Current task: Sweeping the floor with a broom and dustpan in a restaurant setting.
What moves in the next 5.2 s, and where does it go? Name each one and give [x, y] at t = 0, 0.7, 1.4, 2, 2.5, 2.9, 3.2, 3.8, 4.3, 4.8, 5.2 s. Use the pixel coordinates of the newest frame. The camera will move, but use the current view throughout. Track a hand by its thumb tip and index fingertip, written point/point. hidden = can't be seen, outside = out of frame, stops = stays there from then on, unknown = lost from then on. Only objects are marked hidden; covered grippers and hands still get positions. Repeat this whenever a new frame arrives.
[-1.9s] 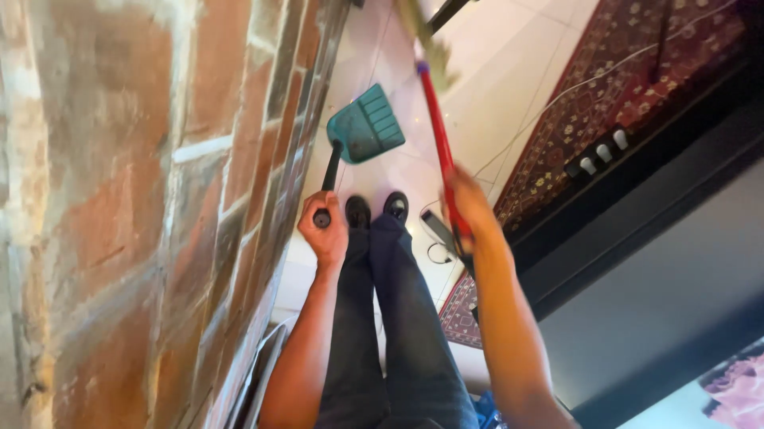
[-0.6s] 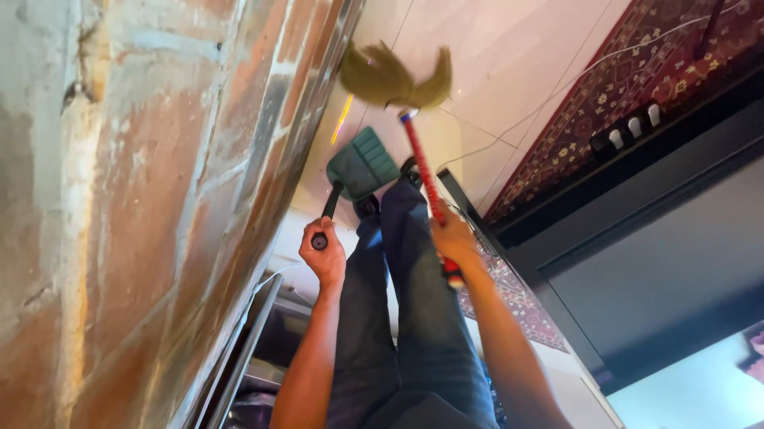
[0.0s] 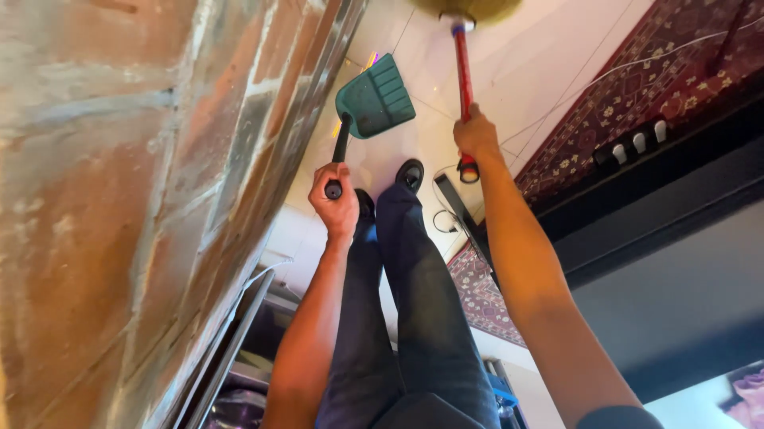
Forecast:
grass broom with red handle: [458, 31] [430, 132] [618, 84] [459, 115] [563, 74] [489, 116] [497, 122] [558, 138] [561, 208] [471, 289] [450, 344]
green dustpan with long black handle: [369, 104] [362, 187] [516, 78] [416, 111] [391, 103] [424, 96] [439, 96] [456, 129] [511, 152] [499, 274] [469, 366]
left hand: [344, 165]/[344, 179] [324, 235]/[326, 246] [469, 112]/[460, 125] [372, 145]/[369, 157] [344, 163]/[342, 177] [350, 161]/[350, 174] [364, 150]/[364, 165] [367, 170]/[366, 188] [432, 130]/[416, 142] [485, 248]/[466, 241] [466, 350]/[452, 344]
right hand: [460, 119]/[468, 107] [442, 246]/[454, 223] [586, 157]/[579, 156] [458, 182]/[448, 185] [540, 188]/[535, 180] [490, 176]/[482, 186] [480, 200]/[478, 191] [531, 217]/[530, 225] [510, 291]/[515, 279] [419, 334]/[416, 335] [403, 373]/[403, 373]

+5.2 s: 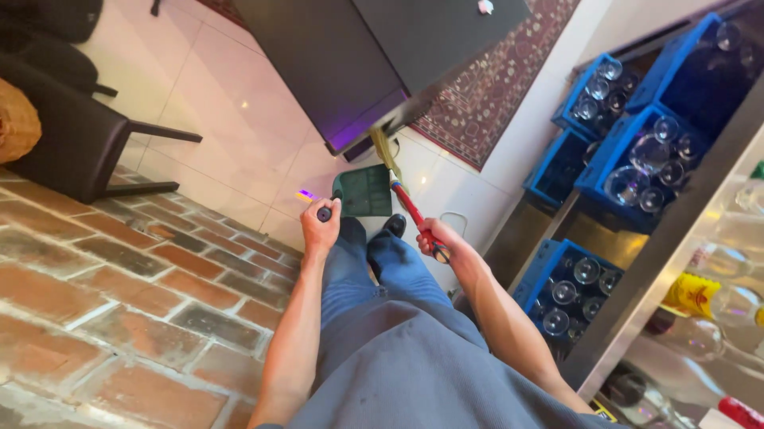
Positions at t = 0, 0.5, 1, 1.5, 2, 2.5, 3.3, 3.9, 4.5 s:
grass broom with red handle: [396, 186] [439, 191] [479, 186] [522, 142] [586, 75] outside outside outside outside
green dustpan with long black handle: [358, 193] [415, 190] [462, 169] [511, 111] [596, 31] outside outside outside outside
left hand: [337, 199]/[332, 209] [399, 195]/[391, 204] [447, 170]/[436, 176] [497, 121]/[484, 129] [578, 40]/[566, 49] outside outside outside outside
right hand: [418, 226]/[423, 225] [450, 239]/[451, 234] [476, 233]/[477, 235] [516, 195]/[517, 193] [582, 128]/[583, 129] [650, 24]/[652, 27] outside outside outside

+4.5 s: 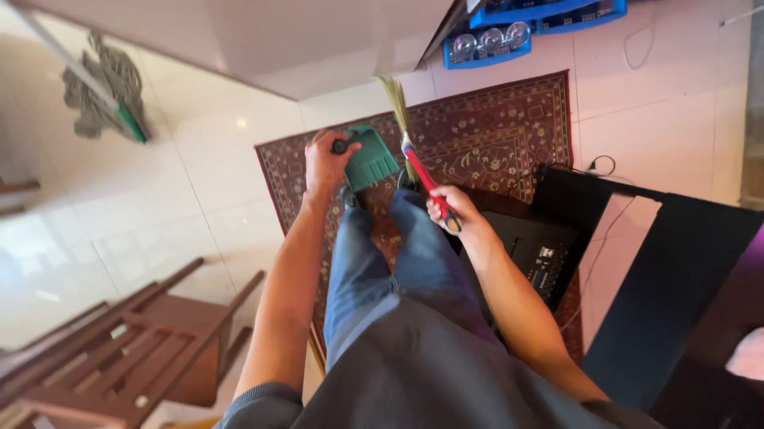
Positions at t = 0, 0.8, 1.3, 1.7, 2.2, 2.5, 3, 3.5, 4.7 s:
grass broom with red handle: [408, 149] [392, 156] [297, 167] [314, 166] [437, 143] [478, 133] [318, 152] [275, 171] [415, 113]
green dustpan with long black handle: [366, 156] [339, 169] [281, 191] [280, 196] [373, 156] [400, 148] [286, 183] [238, 219] [344, 128]
left hand: [360, 146]/[344, 139] [321, 169]/[318, 164] [252, 204]/[249, 204] [262, 200]/[261, 198] [356, 143]/[355, 139] [394, 124]/[384, 141] [285, 177]/[281, 193] [219, 206]/[219, 224] [337, 116]/[330, 130]
right hand: [433, 191]/[432, 197] [424, 214]/[418, 202] [345, 204]/[339, 198] [365, 185]/[362, 191] [479, 173]/[474, 176] [510, 172]/[509, 177] [371, 206]/[366, 194] [315, 190]/[316, 195] [419, 136]/[418, 140]

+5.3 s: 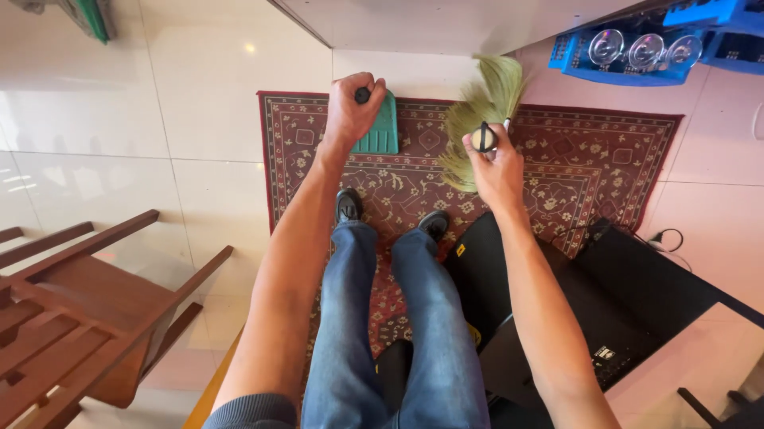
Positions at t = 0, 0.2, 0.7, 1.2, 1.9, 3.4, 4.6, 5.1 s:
grass broom with red handle: [499, 125] [494, 129] [493, 133] [490, 138] [482, 139] [442, 177] [433, 201] [527, 205]
green dustpan with long black handle: [377, 123] [362, 113] [341, 92] [347, 96] stops
left hand: [382, 79]/[367, 98] [363, 43]/[351, 64] [325, 22]/[314, 45] [336, 13]/[322, 37] [344, 68]/[328, 89] [304, 223]/[296, 241] [402, 260]/[395, 252] [532, 282]/[517, 267]
right hand: [465, 136]/[482, 138] [461, 145]/[474, 143] [460, 149]/[473, 146] [458, 156]/[470, 153] [447, 158]/[459, 156] [425, 240]/[430, 239] [452, 249]/[454, 248] [508, 276]/[503, 271]

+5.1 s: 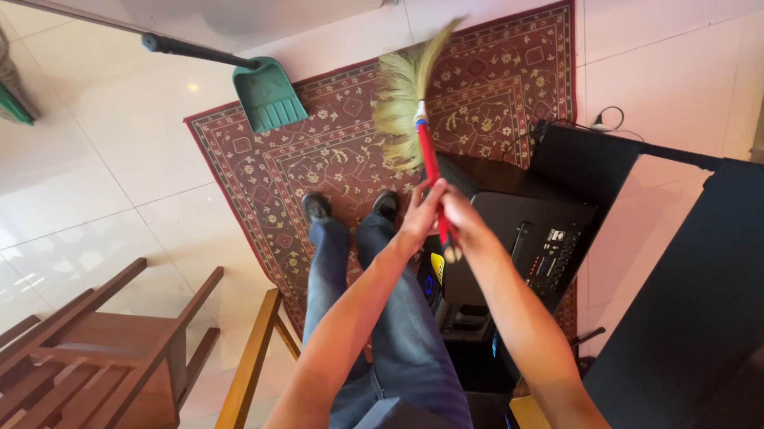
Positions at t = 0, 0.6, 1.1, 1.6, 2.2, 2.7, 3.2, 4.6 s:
grass broom with red handle: [421, 123] [322, 112] [485, 68] [493, 62] [443, 55] [582, 31] [666, 11] outside
left hand: [442, 186]/[435, 180] [358, 158]/[357, 149] [485, 115]/[483, 125] [478, 137]/[476, 132] [473, 109]/[470, 113] [570, 73]/[566, 83] [620, 80]/[616, 84] [702, 75]/[697, 81]
right hand: [434, 192]/[430, 189] [366, 162]/[362, 170] [495, 117]/[484, 119] [495, 148]/[491, 139] [461, 113]/[457, 121] [582, 76]/[575, 81] [648, 89]/[639, 80] [748, 73]/[745, 62]

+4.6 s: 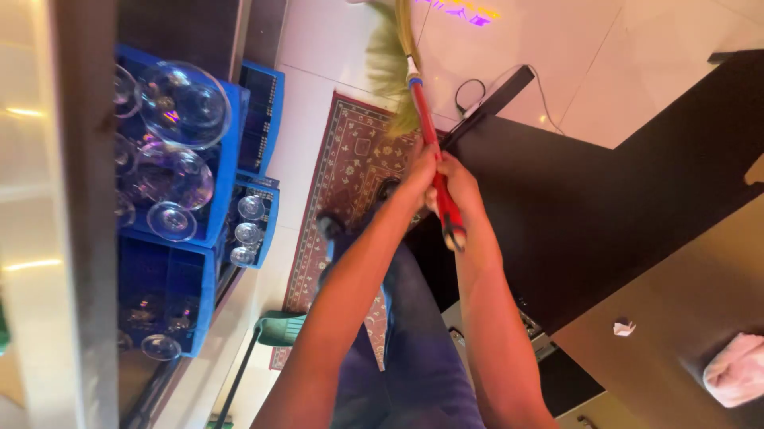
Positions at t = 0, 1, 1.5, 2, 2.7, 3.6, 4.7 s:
grass broom with red handle: [414, 81] [466, 15] outside outside outside outside outside
left hand: [432, 146]/[438, 144] [474, 85]/[472, 84] [517, 72]/[506, 58] [455, 16]/[447, 10] [588, 42]/[582, 33] outside outside
right hand: [438, 165]/[429, 156] [488, 86]/[478, 83] [555, 66]/[535, 52] [473, 22]/[460, 15] [618, 36]/[604, 34] outside outside

